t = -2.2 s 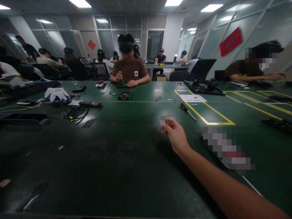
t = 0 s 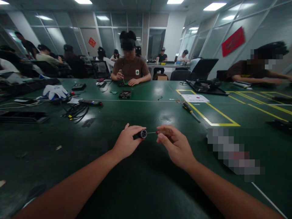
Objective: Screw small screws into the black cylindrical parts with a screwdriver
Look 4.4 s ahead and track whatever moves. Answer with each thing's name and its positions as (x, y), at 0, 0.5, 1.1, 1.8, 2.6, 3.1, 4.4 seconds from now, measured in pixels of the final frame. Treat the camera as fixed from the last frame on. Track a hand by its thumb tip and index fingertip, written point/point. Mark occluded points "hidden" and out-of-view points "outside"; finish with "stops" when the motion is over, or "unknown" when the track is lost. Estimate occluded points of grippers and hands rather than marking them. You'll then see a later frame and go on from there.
right hand: (158, 133)/(156, 129) (162, 128)/(161, 126) (162, 127)/(160, 127) (163, 126)/(161, 126) (162, 128)/(159, 127) (161, 128)/(159, 127) (164, 125)/(161, 126)

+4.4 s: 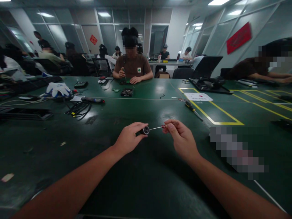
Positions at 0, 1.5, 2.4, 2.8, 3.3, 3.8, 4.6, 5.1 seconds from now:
right hand: (167, 123)/(164, 124) (174, 119)/(169, 121) (169, 122)/(161, 125) (166, 123)/(162, 123) (170, 122)/(165, 122) (165, 125)/(161, 123) (172, 120)/(168, 123) (165, 125)/(162, 124)

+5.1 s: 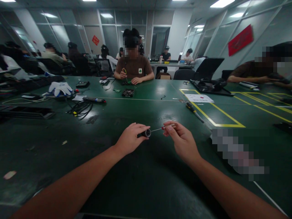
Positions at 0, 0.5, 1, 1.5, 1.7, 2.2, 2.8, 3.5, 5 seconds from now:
right hand: (166, 125)/(163, 124) (168, 125)/(166, 123) (169, 124)/(163, 124) (175, 120)/(169, 122) (170, 123)/(166, 124) (169, 123)/(163, 124) (168, 122)/(165, 124) (167, 124)/(164, 123) (170, 123)/(165, 124)

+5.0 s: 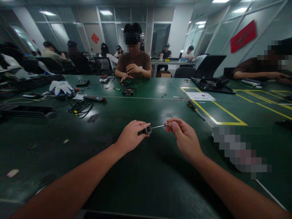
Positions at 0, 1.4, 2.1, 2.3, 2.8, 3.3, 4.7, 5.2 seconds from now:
right hand: (171, 121)/(166, 122) (169, 122)/(168, 122) (178, 116)/(172, 119) (174, 119)/(168, 120) (170, 121)/(164, 122) (171, 119)/(168, 122) (171, 119)/(167, 123) (173, 118)/(168, 121)

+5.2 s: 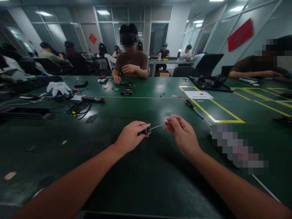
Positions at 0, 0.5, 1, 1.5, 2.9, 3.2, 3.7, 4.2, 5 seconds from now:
small screwdriver with red and amber handle: (166, 123) (165, 123) (165, 123) (164, 124) (163, 124) (165, 124) (168, 122) (174, 119) (175, 117)
left hand: (147, 134)/(151, 125) (147, 134)/(152, 124) (147, 134)/(152, 125) (147, 134)/(152, 126) (145, 133)/(150, 125) (147, 134)/(152, 126) (144, 134)/(150, 126) (141, 134)/(146, 127) (149, 131)/(147, 129)

